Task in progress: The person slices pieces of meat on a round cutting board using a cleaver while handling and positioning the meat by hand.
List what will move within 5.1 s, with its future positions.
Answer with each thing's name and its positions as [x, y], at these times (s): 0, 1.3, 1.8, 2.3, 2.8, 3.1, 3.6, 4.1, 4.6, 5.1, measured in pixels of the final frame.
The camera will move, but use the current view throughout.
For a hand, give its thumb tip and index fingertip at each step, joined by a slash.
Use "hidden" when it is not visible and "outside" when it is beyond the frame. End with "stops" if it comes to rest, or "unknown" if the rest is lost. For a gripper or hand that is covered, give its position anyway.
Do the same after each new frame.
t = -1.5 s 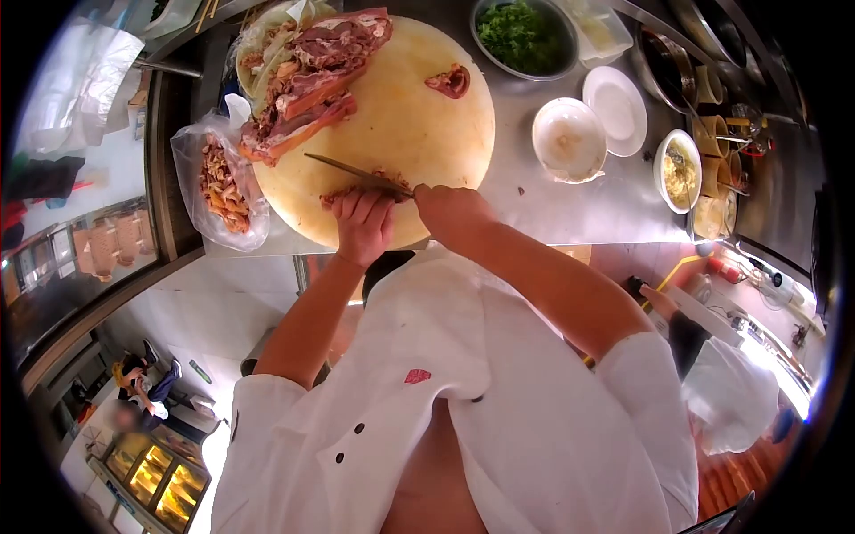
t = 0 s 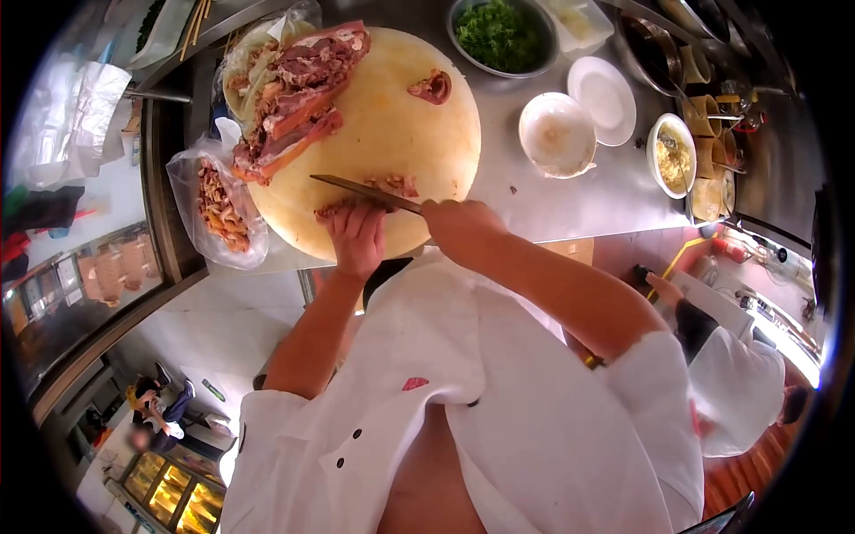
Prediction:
cleaver with wooden handle: [381, 196] [414, 226] [370, 201] [405, 225] [380, 206] [361, 190] [406, 222] [359, 197] [401, 226] [380, 211]
right hand: [446, 232]/[441, 222] [482, 269]/[479, 262] [429, 237]/[426, 229] [473, 266]/[471, 258] [441, 248]/[438, 240] [428, 228]/[425, 220] [472, 264]/[471, 258] [420, 231]/[417, 220] [469, 268]/[468, 260] [442, 252]/[438, 242]

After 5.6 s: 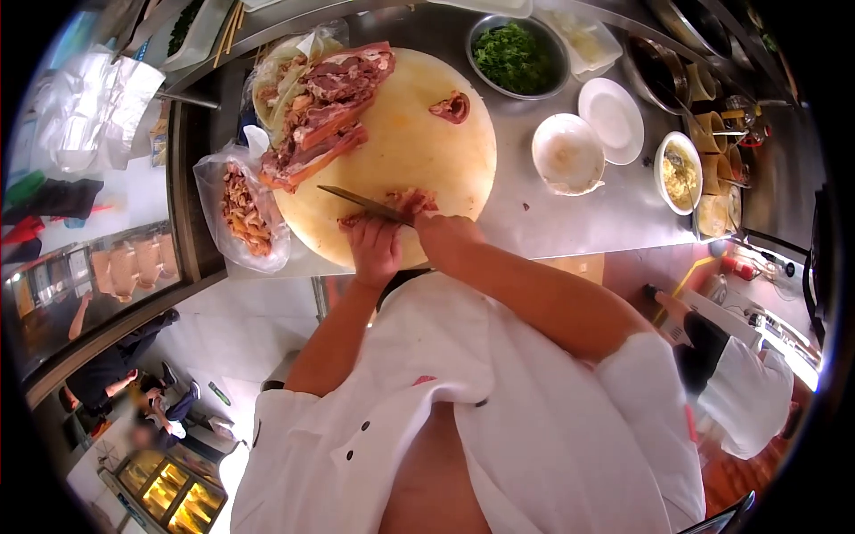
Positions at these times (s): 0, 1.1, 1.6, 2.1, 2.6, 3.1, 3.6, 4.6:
cleaver with wooden handle: [378, 208] [412, 228] [411, 225] [379, 201] [414, 229] [376, 204] [413, 233] [407, 231]
right hand: [436, 246]/[432, 236] [473, 265]/[472, 259] [473, 262]/[471, 255] [435, 237]/[432, 230] [472, 266]/[473, 263] [427, 237]/[425, 229] [471, 272]/[472, 268] [470, 265]/[469, 262]

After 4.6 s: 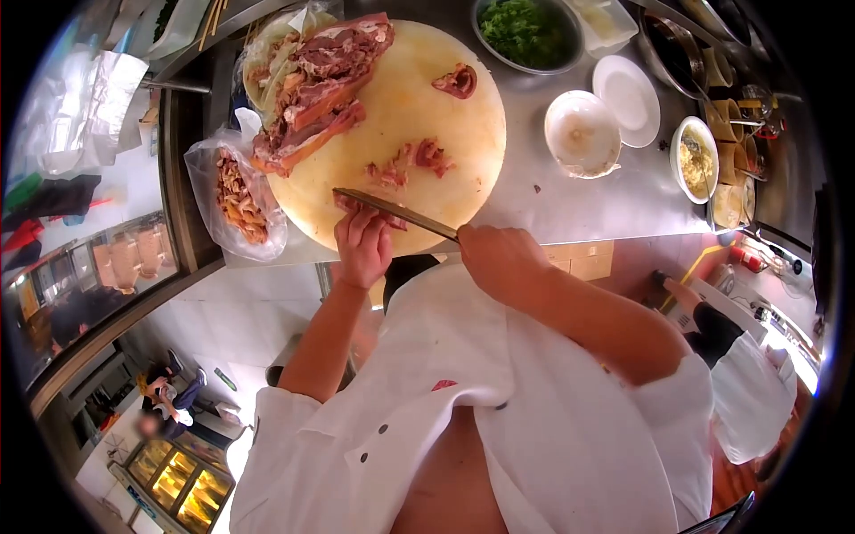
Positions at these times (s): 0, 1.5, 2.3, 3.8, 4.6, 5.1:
cleaver with wooden handle: [409, 216] [480, 226] [437, 223] [441, 218] [436, 230] [438, 231]
strip of red meat: [369, 210] [371, 215] [376, 228] stops
left hand: [385, 226]/[385, 217] [379, 229]/[371, 214] [372, 244]/[359, 231] [374, 239]/[359, 228] stops
right hand: [478, 254]/[476, 250] [525, 255]/[532, 256] [465, 242]/[477, 259] [469, 236]/[481, 252] [463, 241]/[476, 256] [467, 244]/[480, 258]

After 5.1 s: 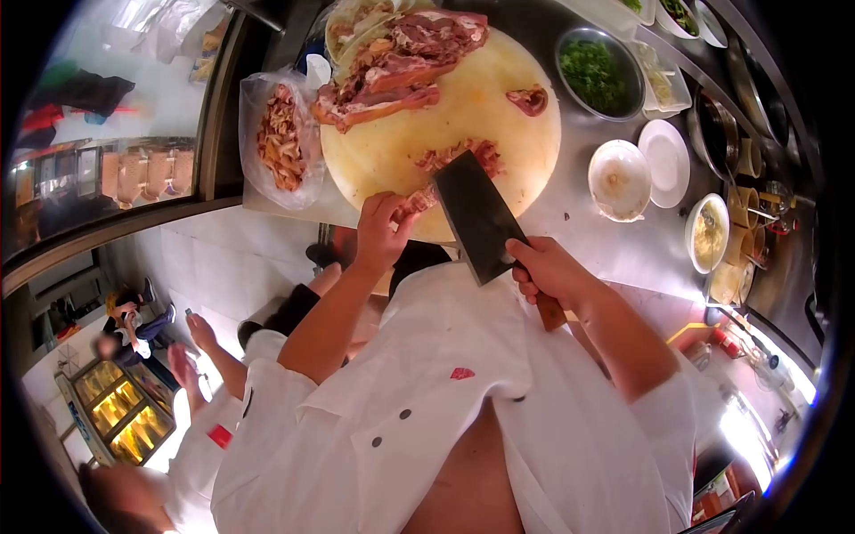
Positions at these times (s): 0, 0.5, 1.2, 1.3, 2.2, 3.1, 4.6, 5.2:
cleaver with wooden handle: [485, 224] [481, 223] [479, 219] [484, 221] [481, 208] [472, 198] [438, 221] [440, 207]
strip of red meat: [415, 203] [415, 204] [414, 205] [414, 204] [413, 204] [416, 201] [424, 187] [434, 189]
left hand: [413, 216]/[405, 202] [414, 216]/[405, 202] [413, 215]/[406, 203] [414, 216]/[407, 204] [412, 215]/[405, 201] [413, 215]/[404, 203] [424, 225]/[414, 208] [427, 227]/[423, 210]
right hand: [508, 243]/[516, 260] [502, 240]/[508, 258] [502, 238]/[510, 257] [509, 240]/[517, 262] [508, 232]/[521, 245] [494, 226]/[504, 239] [485, 264]/[469, 225] [489, 249]/[478, 219]

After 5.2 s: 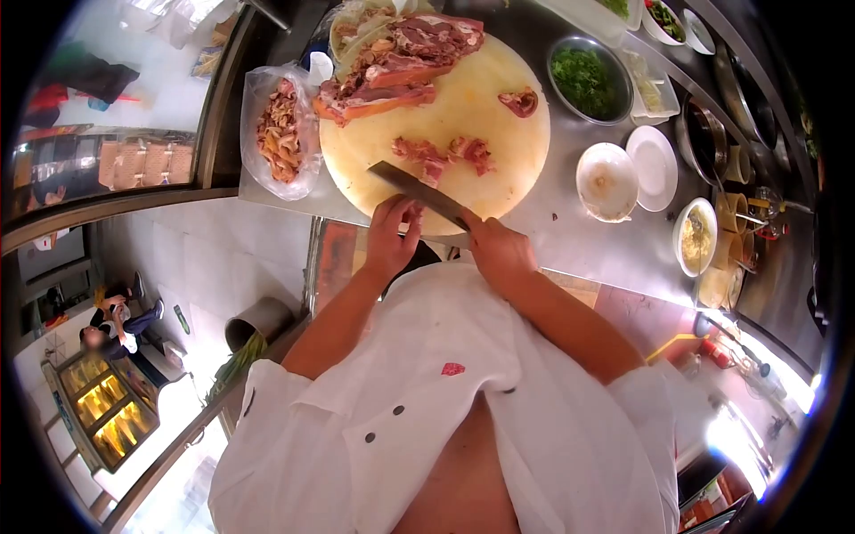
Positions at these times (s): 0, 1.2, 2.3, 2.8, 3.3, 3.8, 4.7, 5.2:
cleaver with wooden handle: [432, 199] [528, 180] [538, 185] [538, 193] [539, 212] [518, 223] [473, 185] [457, 187]
strip of red meat: [426, 182] [440, 172] [439, 170] [423, 190] [423, 190] [368, 167] [347, 153] [347, 153]
bunch of meat trimmings: [414, 150] [414, 150] [414, 150] [414, 150] [414, 150] [414, 150] [432, 164] [411, 170]
left hand: [418, 218]/[414, 201] [433, 183]/[432, 176] [434, 191]/[429, 190] [330, 43]/[335, 45] [395, 154]/[385, 130] [369, 182]/[362, 169] [419, 191]/[419, 163] [394, 186]/[382, 160]
right hand: [477, 241]/[467, 212] [543, 235]/[543, 222] [552, 237]/[551, 229] [551, 244]/[549, 240] [551, 260]/[550, 253] [541, 267]/[540, 263] [500, 234]/[501, 223] [481, 225]/[484, 224]

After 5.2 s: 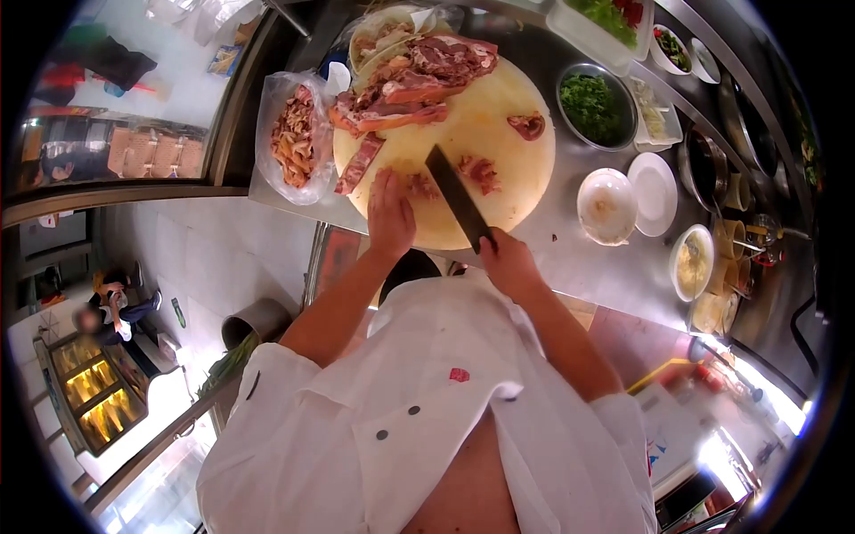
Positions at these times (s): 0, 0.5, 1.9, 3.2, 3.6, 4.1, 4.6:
cleaver with wooden handle: [462, 204] [461, 209] [437, 64] [490, 217] [500, 218] [469, 198] [470, 215]
strip of red meat: [359, 163] [359, 163] [359, 163] [417, 189] [429, 195] stops
bunch of meat trimmings: [421, 186] [421, 186] [358, 22] hidden hidden hidden hidden
left hand: [403, 200]/[392, 173] [419, 198]/[388, 173] [344, 6]/[361, 17] [406, 202]/[406, 187] [427, 205]/[434, 191] [440, 205]/[445, 196] [434, 208]/[437, 201]
right hand: [483, 242]/[486, 241] [477, 238]/[480, 250] [444, 98]/[447, 113] [512, 251]/[518, 262] [519, 256]/[524, 264] [501, 238]/[511, 242] [518, 265]/[520, 258]

